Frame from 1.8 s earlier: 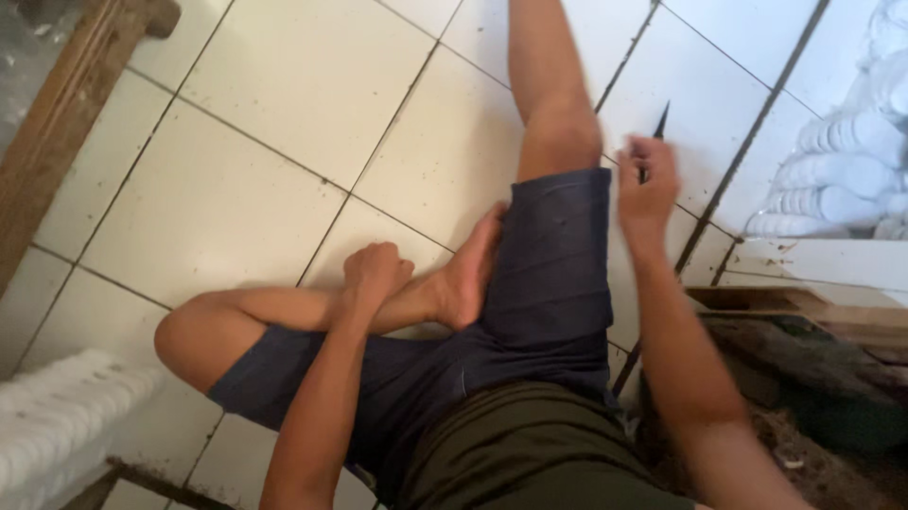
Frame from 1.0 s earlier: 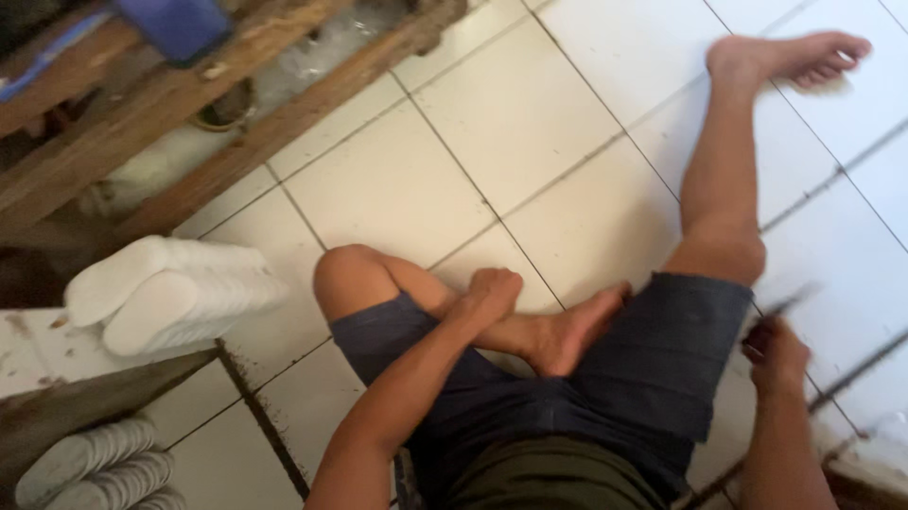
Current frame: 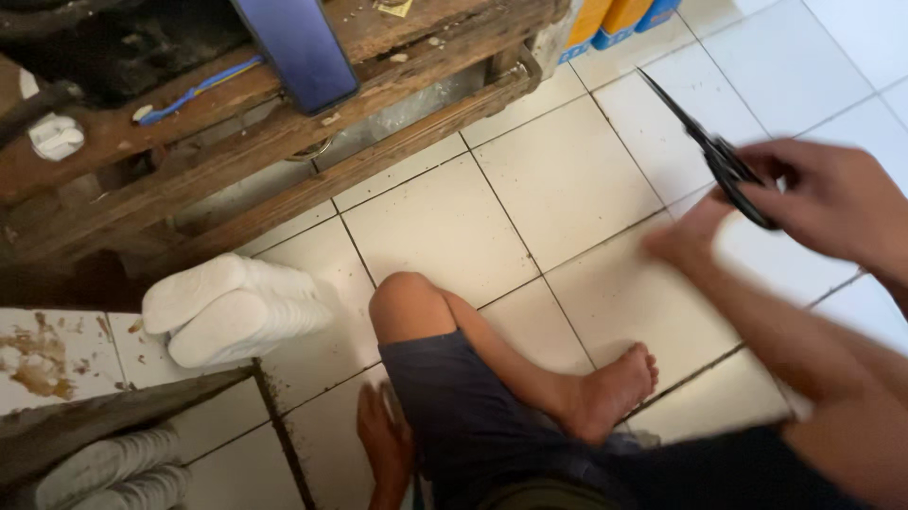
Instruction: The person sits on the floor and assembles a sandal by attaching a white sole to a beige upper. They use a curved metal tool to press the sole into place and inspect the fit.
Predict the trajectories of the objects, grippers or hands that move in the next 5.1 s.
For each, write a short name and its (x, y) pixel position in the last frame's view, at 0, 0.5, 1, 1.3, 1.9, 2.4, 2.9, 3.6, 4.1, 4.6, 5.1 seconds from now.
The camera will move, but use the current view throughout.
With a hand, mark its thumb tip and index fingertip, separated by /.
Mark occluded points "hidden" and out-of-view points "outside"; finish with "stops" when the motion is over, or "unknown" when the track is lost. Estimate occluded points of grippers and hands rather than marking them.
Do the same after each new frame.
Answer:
black scissors: (717, 156) outside outside hidden hidden hidden hidden hidden outside stops
low woven rattan stool: outside outside outside outside outside outside outside outside (599, 508) outside (583, 439)
left hand: (390, 409)/(380, 380) (395, 425)/(384, 393) (394, 418)/(384, 387) (406, 411)/(389, 382) (401, 382)/(370, 371) outside outside outside outside outside outside
right hand: (737, 191)/(741, 162) outside outside (444, 212)/(445, 207) (465, 316)/(461, 316) outside outside outside outside outside (612, 258)/(611, 252)

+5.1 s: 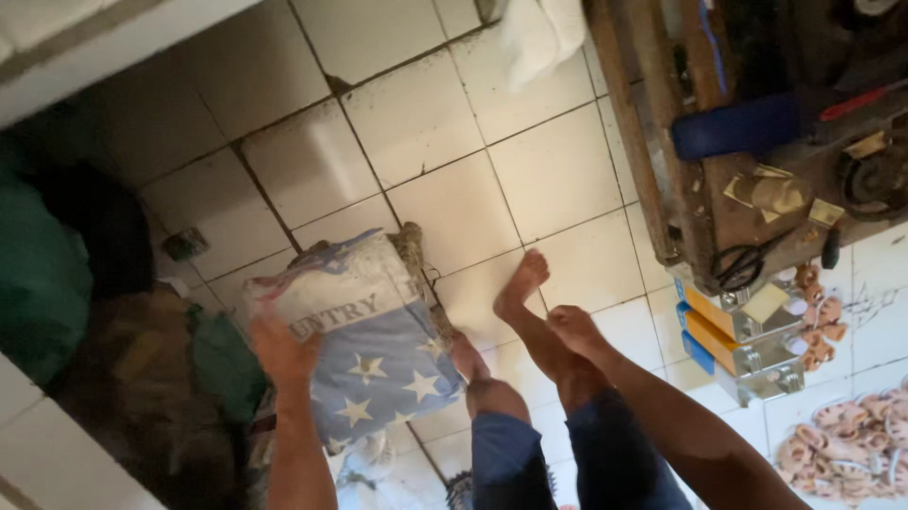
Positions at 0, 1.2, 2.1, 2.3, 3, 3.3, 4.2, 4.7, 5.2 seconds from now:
star-patterned flag cushion: (362, 340) (391, 301) hidden hidden (450, 329) (478, 309) stops
low woven rattan stool: (417, 269) (417, 269) (428, 287) (420, 285) (402, 300) (398, 308) (425, 273) (485, 271) (485, 271)
left hand: (326, 310)/(266, 282) (406, 150)/(389, 142) (442, 347)/(440, 323) (431, 342)/(429, 319) (411, 349)/(409, 326) (394, 308)/(403, 274) (393, 284)/(409, 263) (522, 218)/(525, 205) (466, 134)/(479, 82)
right hand: (539, 315)/(542, 315) (447, 363)/(441, 362) (566, 320)/(590, 312) (559, 302)/(578, 293) (584, 262)/(601, 250) (532, 259)/(541, 248) (396, 273)/(401, 263) (475, 221)/(480, 212) (614, 380)/(595, 371)

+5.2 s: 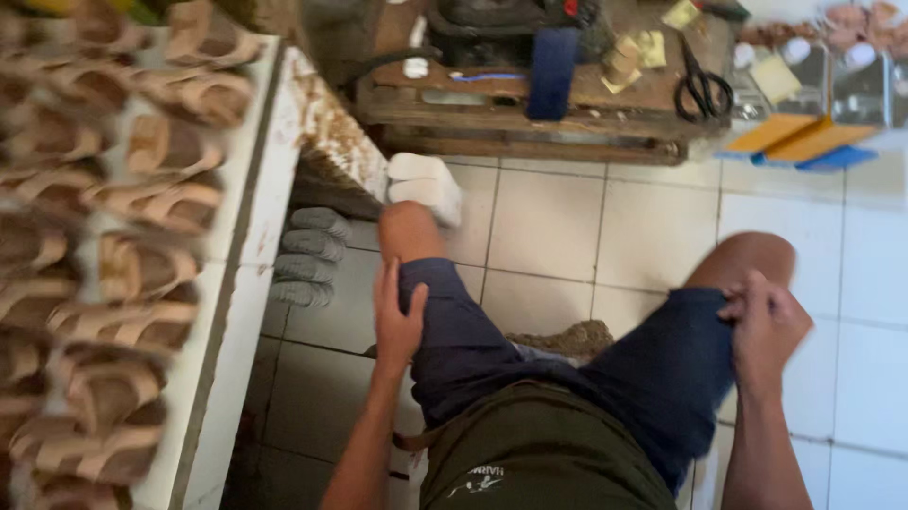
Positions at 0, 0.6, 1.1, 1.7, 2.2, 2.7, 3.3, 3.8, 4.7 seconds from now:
folding table with printed top: hidden hidden hidden outside outside outside (646, 218) (572, 301) (750, 261)
left hand: (423, 285)/(396, 256) (505, 230)/(492, 195) (524, 167)/(519, 162) (721, 346)/(739, 339) (709, 340)/(714, 335) (759, 320)/(767, 319) (627, 146)/(643, 153) (594, 219)/(610, 223) (640, 64)/(648, 65)
right hand: (754, 271)/(735, 287) (659, 256)/(665, 253) (665, 280)/(682, 261) outside outside outside (661, 222)/(646, 201) (627, 226)/(612, 215) outside

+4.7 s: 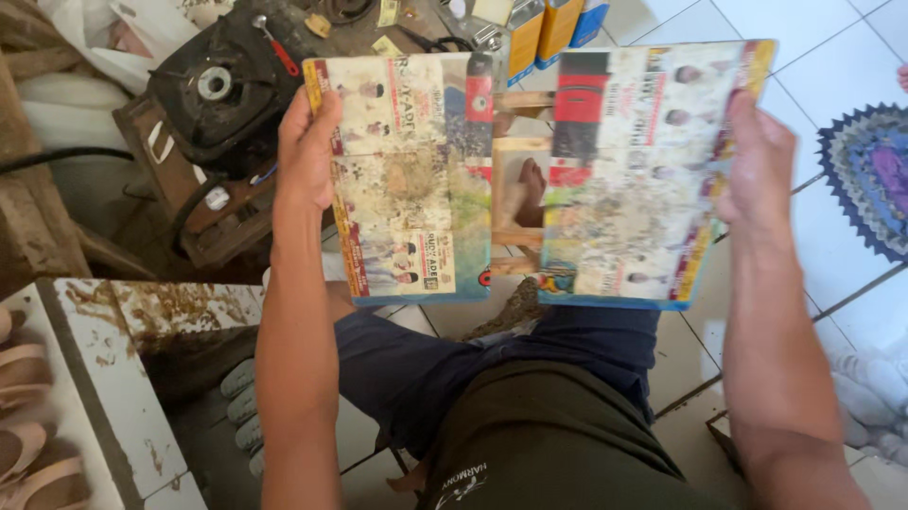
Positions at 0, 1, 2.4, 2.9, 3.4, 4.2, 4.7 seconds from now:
folding table with printed top: (528, 177) (709, 114) (585, 140) stops
black-handled cobbler's hammer: hidden hidden hidden hidden outside (595, 145) (523, 127)
left hand: (336, 96)/(346, 91) (293, 193)/(304, 190) (500, 170)/(507, 175) unknown
right hand: (741, 95)/(704, 102) (873, 170)/(837, 124) (777, 416)/(801, 405) outside outside (610, 121)/(617, 135) (533, 120)/(536, 119)

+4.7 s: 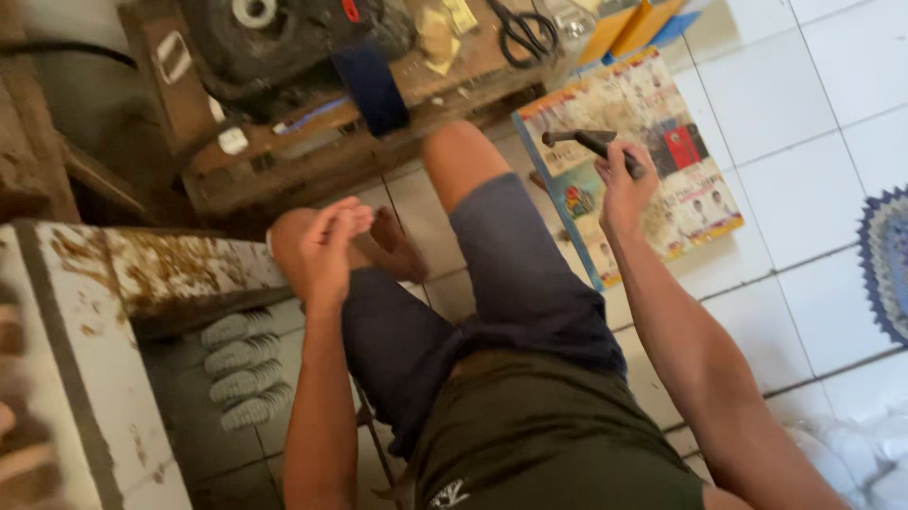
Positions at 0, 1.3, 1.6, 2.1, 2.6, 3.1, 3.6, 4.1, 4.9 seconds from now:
black-handled cobbler's hammer: (599, 146) (449, 217) (437, 207) (453, 216) (486, 255) (473, 214) (496, 260) stops
left hand: (345, 214)/(354, 202) (396, 212)/(393, 166) (290, 260)/(290, 229) (271, 297)/(298, 263) (306, 261)/(329, 232) (321, 257)/(336, 230) (323, 251)/(337, 223) stops
right hand: (614, 141)/(615, 140) (455, 203)/(444, 233) (430, 194)/(417, 208) (452, 237)/(455, 230) (483, 252)/(491, 248) (491, 232)/(490, 220) (500, 266)/(505, 258) (494, 267)/(501, 257) (494, 272)/(501, 260)

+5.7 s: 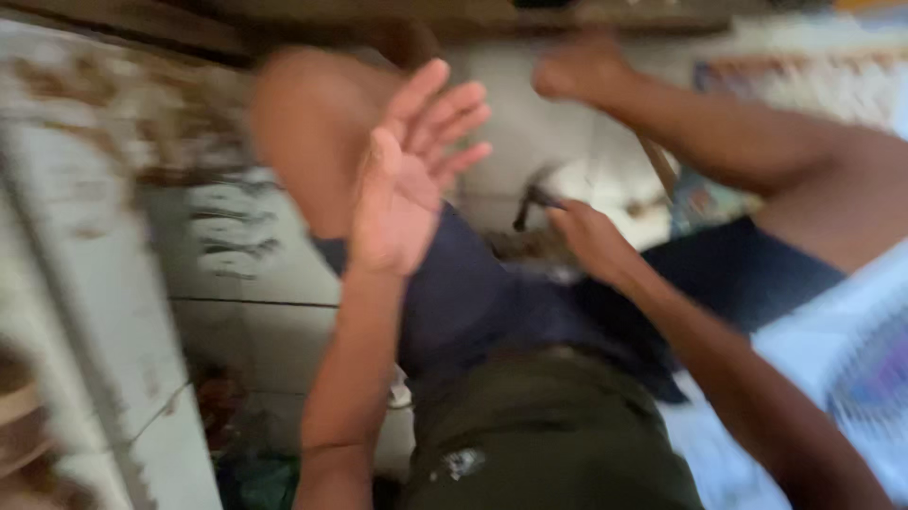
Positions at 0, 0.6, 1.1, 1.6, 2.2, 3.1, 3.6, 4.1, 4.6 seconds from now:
black-handled cobbler's hammer: (545, 198) (702, 204) (653, 186) (689, 197) (606, 152) (637, 116) (666, 167) (785, 164) (742, 220)
left hand: (383, 134)/(438, 83) outside (171, 46)/outside (348, 32)/outside (245, 65)/outside (320, 70)/outside (431, 44)/outside (394, 9)/outside (461, 19)/outside
right hand: (558, 218)/(559, 210) (722, 126)/(616, 117) (628, 95)/(548, 129) (669, 186)/(599, 152) (558, 126)/(525, 86) (574, 98)/(531, 75) (694, 71)/(621, 100) (777, 117)/(793, 102) (794, 157)/(807, 152)

